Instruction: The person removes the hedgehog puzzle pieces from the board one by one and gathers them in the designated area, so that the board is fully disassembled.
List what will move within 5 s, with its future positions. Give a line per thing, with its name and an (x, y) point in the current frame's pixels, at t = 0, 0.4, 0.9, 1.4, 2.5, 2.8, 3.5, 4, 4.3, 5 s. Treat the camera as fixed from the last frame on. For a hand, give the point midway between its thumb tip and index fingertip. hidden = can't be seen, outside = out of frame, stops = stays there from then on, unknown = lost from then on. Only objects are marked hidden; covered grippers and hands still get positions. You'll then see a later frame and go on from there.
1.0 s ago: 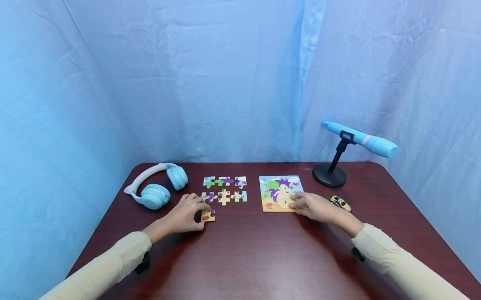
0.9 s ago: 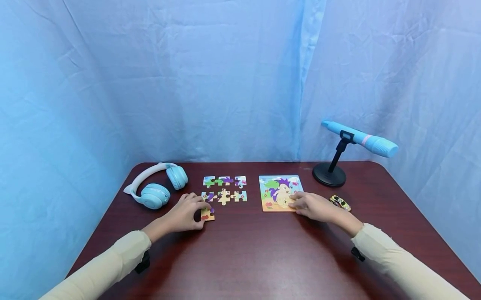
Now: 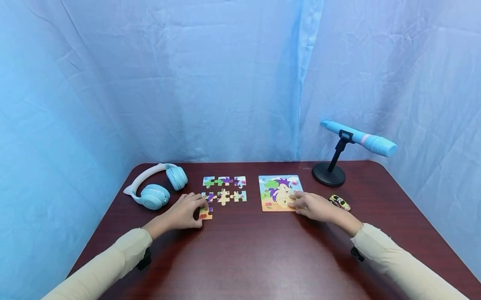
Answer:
left hand: (209, 215) (208, 214) (209, 214) (240, 205) (283, 201) stops

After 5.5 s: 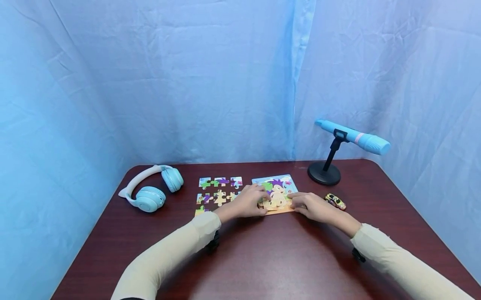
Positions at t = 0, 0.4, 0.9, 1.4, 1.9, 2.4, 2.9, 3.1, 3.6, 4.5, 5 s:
yellow edge puzzle piece with hedgehog body: (270, 204) (254, 207) (234, 209) (223, 212) (220, 213) stops
left hand: (272, 204) (258, 206) (236, 209) (226, 212) (224, 212) (222, 212) (223, 212) (228, 210) (255, 208) (285, 202) (291, 201)

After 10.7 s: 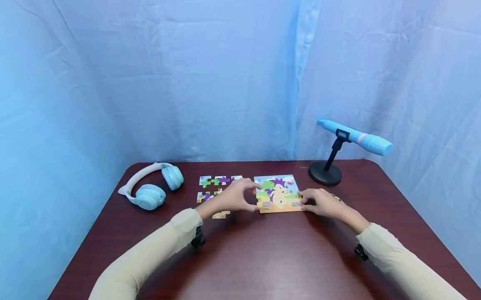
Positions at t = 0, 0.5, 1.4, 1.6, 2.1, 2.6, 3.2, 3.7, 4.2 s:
green and orange corner puzzle piece: (263, 198) (244, 206) (243, 214) (243, 214) (243, 214) (242, 214) (239, 212) stops
left hand: (264, 198) (245, 205) (240, 210) (241, 211) (243, 213) (241, 213) (237, 212) stops

